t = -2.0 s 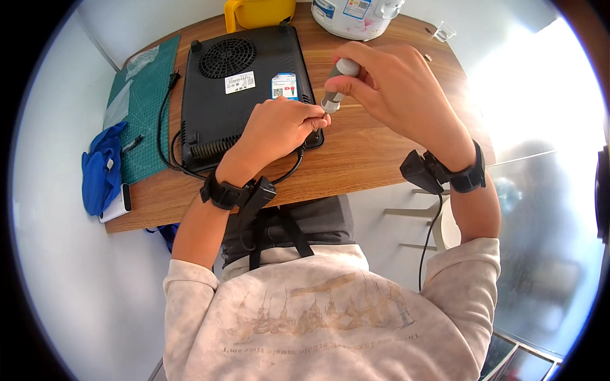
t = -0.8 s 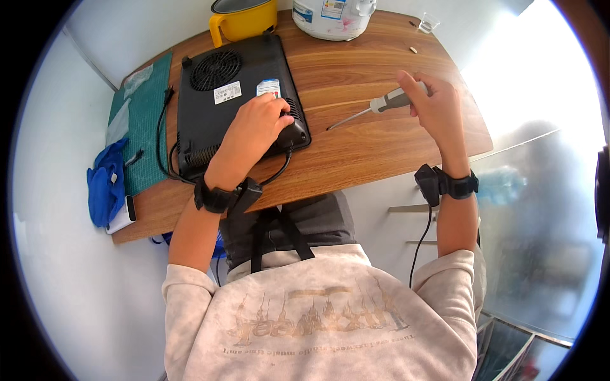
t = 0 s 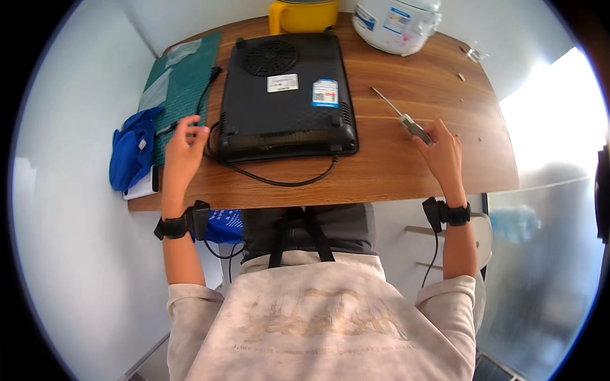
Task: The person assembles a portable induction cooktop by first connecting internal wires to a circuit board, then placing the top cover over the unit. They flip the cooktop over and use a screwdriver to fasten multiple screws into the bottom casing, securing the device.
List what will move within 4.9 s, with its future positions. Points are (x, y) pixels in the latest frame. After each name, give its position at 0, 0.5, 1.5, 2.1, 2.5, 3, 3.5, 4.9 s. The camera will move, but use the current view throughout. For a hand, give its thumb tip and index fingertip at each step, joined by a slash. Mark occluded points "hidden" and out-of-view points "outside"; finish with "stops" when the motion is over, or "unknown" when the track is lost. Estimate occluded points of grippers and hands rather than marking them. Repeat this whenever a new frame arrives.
black induction cooktop: (288, 95) (285, 95) (294, 100) stops
gray and white screwdriver: (405, 120) (407, 118) (382, 111) stops
left hand: (204, 126)/(201, 121) (215, 146)/(216, 140) (256, 168)/(251, 168) (258, 157)/(268, 135) (256, 163)/(267, 135) (258, 187)/(262, 139) (267, 181)/(271, 139) (269, 180)/(273, 142)
right hand: (416, 135)/(427, 132) (415, 136)/(424, 127) (309, 164)/(292, 138) (315, 165)/(287, 143) (312, 165)/(288, 143) (447, 133)/(450, 119) (443, 132)/(443, 129) (280, 172)/(279, 166)

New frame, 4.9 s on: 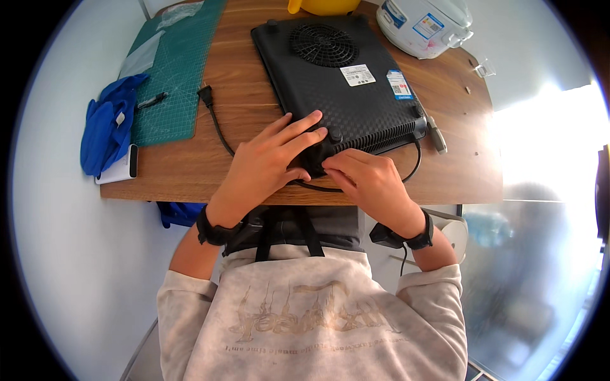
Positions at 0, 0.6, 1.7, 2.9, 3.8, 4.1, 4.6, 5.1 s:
gray and white screwdriver: (431, 123) (431, 123) (431, 123) (431, 123) (428, 121) (455, 120) (395, 165) (386, 161)
right hand: (330, 173)/(330, 167) (330, 180)/(323, 168) (332, 182)/(324, 168) (331, 184)/(323, 169) (431, 137)/(437, 131) (462, 133)/(468, 129) (416, 179)/(421, 158) (413, 172)/(409, 156)

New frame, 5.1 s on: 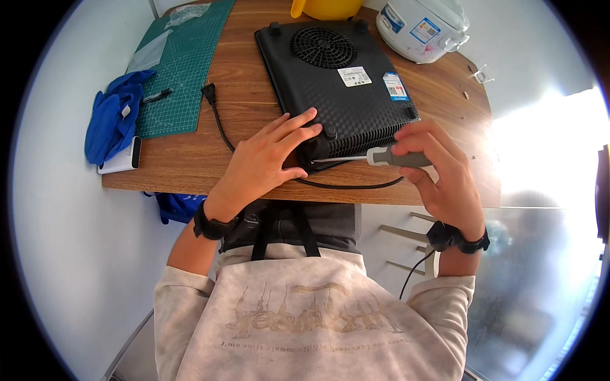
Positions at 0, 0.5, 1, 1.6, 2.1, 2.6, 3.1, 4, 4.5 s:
gray and white screwdriver: (378, 156) (343, 142) (339, 140) (343, 132) (329, 133) (324, 122) (334, 125) (361, 126) (363, 125)
right hand: (406, 168)/(400, 151) (381, 144)/(358, 132) (377, 132)/(345, 127) (384, 119)/(355, 119) (345, 127)/(334, 114) (315, 137)/(323, 114) (322, 132)/(339, 110) (364, 107)/(385, 96) (367, 104)/(387, 96)

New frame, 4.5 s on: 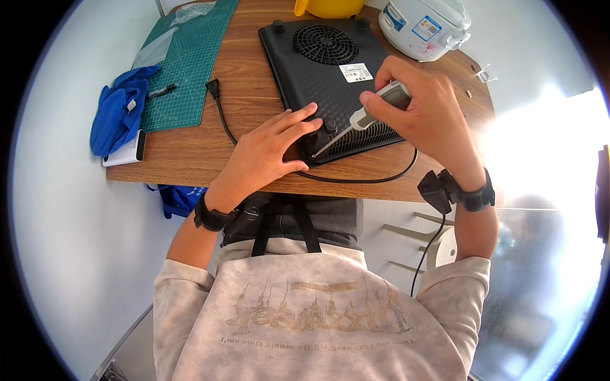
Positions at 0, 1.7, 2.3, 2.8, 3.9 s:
gray and white screwdriver: (362, 118) (335, 113) (329, 117) (341, 123) (361, 136)
right hand: (366, 98)/(387, 90) (326, 117)/(334, 92) (350, 102)/(320, 72) (350, 119)/(353, 89) (364, 127)/(381, 109)

